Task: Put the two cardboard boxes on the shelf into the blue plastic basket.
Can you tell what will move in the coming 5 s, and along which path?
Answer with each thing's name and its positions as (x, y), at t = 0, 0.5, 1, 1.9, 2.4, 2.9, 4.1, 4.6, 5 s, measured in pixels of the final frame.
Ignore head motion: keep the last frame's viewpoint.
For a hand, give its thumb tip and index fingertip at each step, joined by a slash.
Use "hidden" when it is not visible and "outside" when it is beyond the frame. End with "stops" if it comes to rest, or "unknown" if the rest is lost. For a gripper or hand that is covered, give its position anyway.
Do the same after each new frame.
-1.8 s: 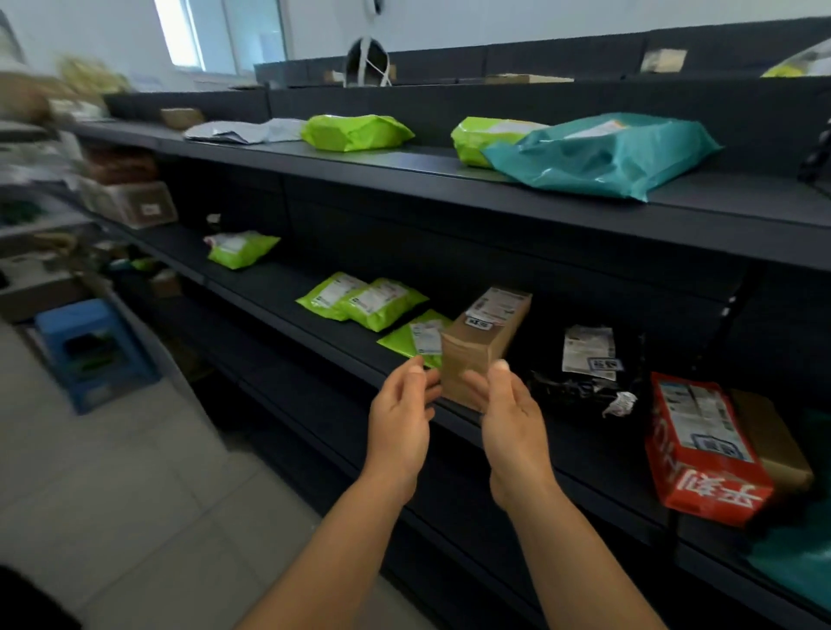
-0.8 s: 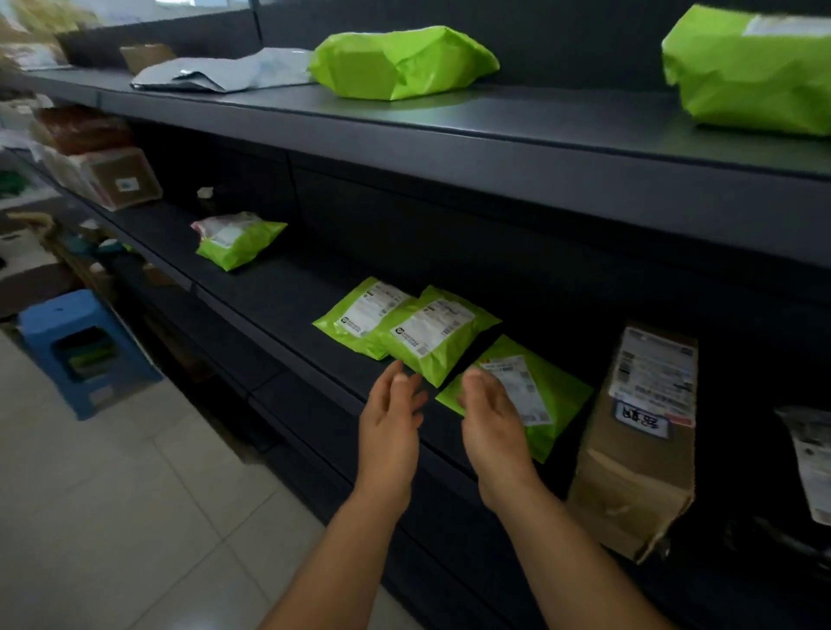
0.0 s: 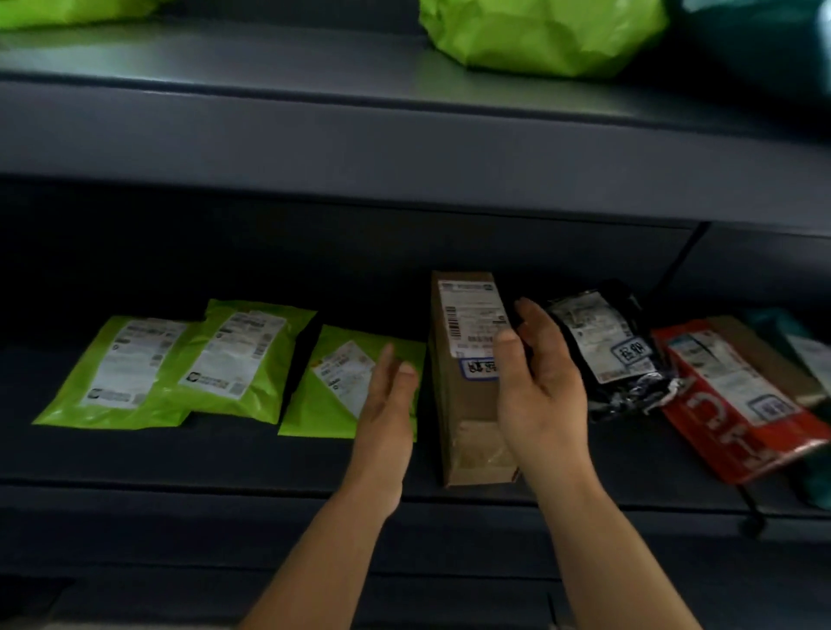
long brown cardboard box: (473, 374) (474, 373) (491, 378) outside outside hidden outside outside outside
left hand: (408, 363)/(393, 337) (448, 370)/(483, 372) (475, 388)/(490, 368) outside outside unknown
right hand: (504, 325)/(522, 292) (508, 361)/(494, 349) (536, 374)/(528, 355) outside unknown

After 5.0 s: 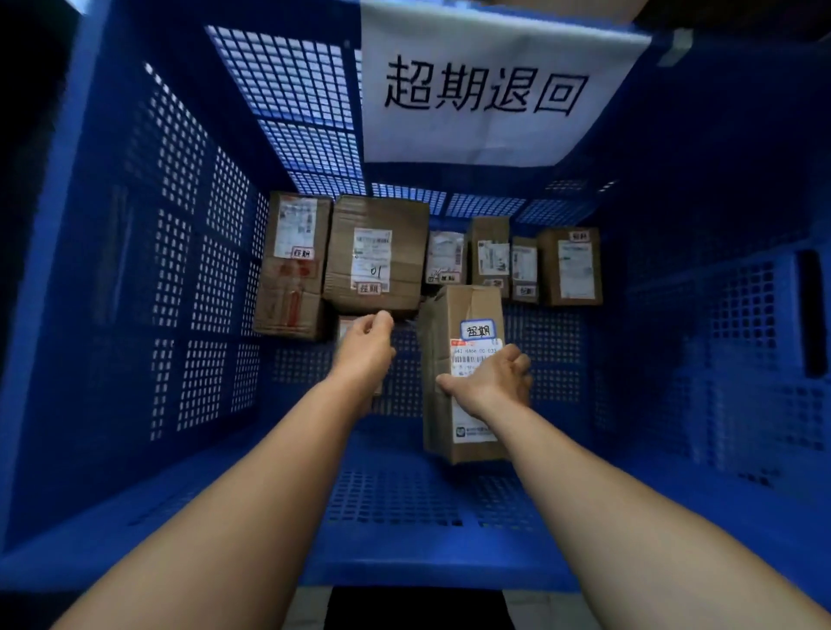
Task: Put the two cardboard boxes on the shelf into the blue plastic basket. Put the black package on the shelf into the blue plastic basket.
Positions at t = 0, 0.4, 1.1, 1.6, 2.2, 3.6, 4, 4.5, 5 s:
long brown cardboard box: (467, 370) (444, 365) (437, 356) (438, 386) stops
left hand: (384, 313)/(392, 319) (372, 298)/(369, 302) (381, 301)/(378, 303) (291, 268)/(312, 265) unknown
right hand: (441, 375)/(508, 350) (419, 367)/(475, 351) (414, 351)/(479, 335) (410, 268)/(454, 259) unknown

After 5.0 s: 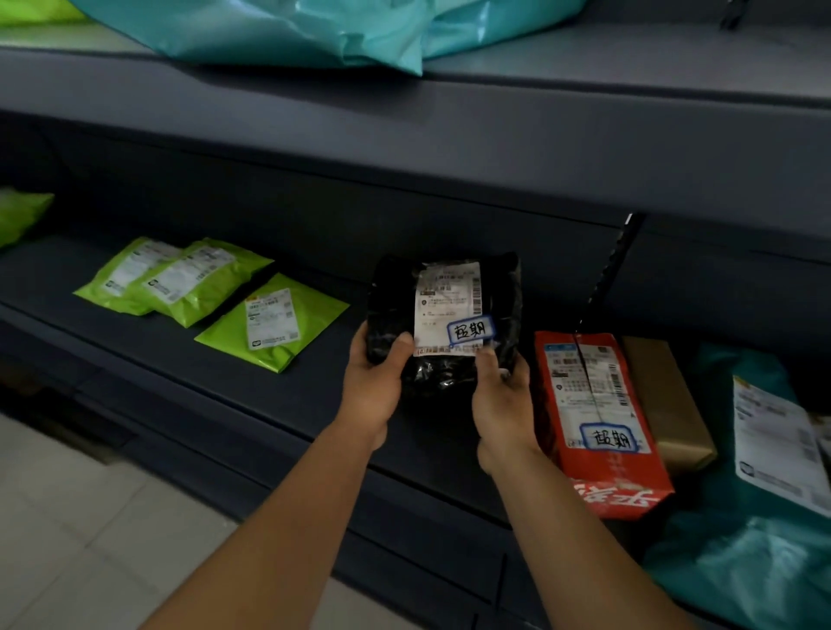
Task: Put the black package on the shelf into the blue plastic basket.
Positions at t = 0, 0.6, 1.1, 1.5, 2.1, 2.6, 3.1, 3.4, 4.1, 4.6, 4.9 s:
black plastic package: (445, 322) (535, 339) outside hidden hidden hidden hidden hidden outside outside outside
left hand: (409, 336)/(383, 316) (469, 355)/(435, 310) outside unknown
right hand: (487, 344)/(507, 338) (622, 397)/(641, 384) outside unknown

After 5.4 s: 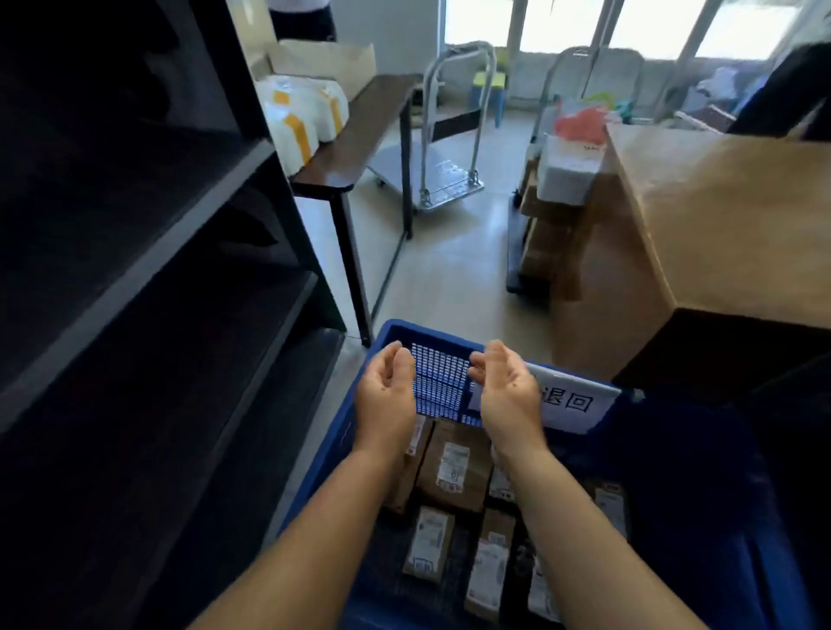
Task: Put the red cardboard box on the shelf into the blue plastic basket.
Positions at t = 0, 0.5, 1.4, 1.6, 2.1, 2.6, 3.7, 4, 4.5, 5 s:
red cardboard box: hidden hidden hidden hidden hidden hidden hidden outside (366, 422) (493, 420)
left hand: (404, 350)/(402, 343) outside unknown
right hand: (493, 340)/(474, 347) (146, 344)/(122, 370) unknown

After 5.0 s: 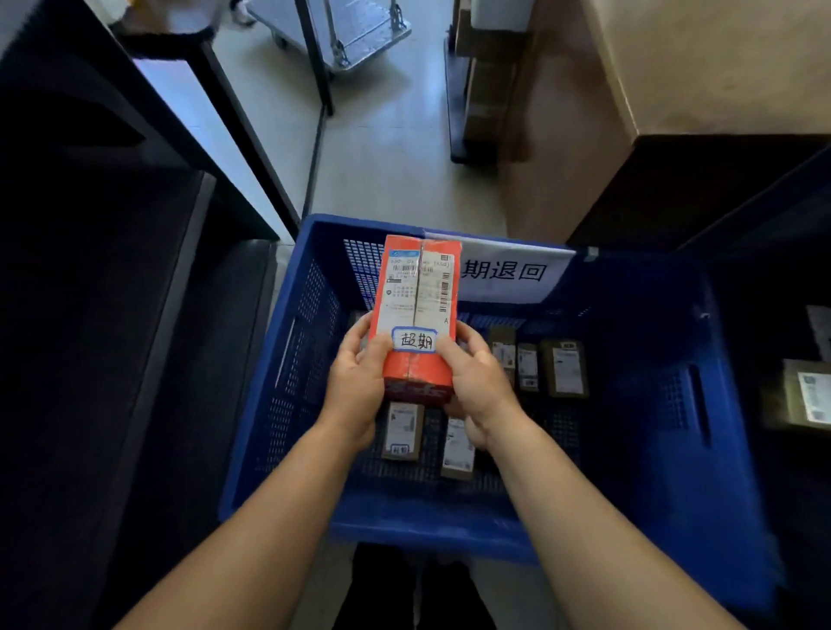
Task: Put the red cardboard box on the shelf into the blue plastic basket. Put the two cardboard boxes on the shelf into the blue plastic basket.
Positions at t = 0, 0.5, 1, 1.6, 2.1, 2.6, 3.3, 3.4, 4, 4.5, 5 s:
red cardboard box: (417, 316) (374, 341) (356, 347) (346, 345) stops
left hand: (390, 332)/(382, 310) (358, 353)/(355, 341) (336, 355)/(328, 350) (325, 342)/(321, 337) (231, 319)/(231, 310) outside unknown
right hand: (433, 332)/(440, 319) (381, 354)/(391, 347) (363, 360)/(373, 352) (375, 348)/(367, 347) (304, 288)/(289, 303) outside unknown

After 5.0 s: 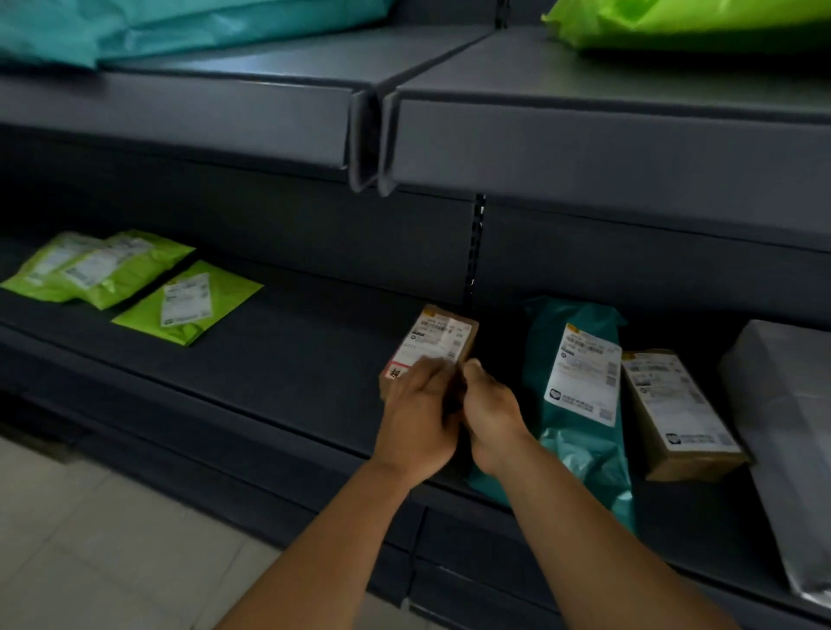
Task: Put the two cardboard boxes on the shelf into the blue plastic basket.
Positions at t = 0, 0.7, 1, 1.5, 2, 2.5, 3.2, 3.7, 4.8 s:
small brown cardboard box: (430, 348) (419, 356) (417, 358) (417, 363) (404, 361) (440, 332) outside hidden hidden
left hand: (454, 403)/(456, 361) (431, 400)/(374, 356) (415, 408)/(367, 348) (424, 411)/(358, 339) (365, 385)/(382, 386) (398, 363)/(414, 346) outside outside unknown
right hand: (464, 363)/(442, 366) (454, 373)/(444, 375) (443, 337)/(475, 320) (432, 335)/(459, 308) (406, 361)/(444, 360) (457, 341)/(473, 324) outside unknown

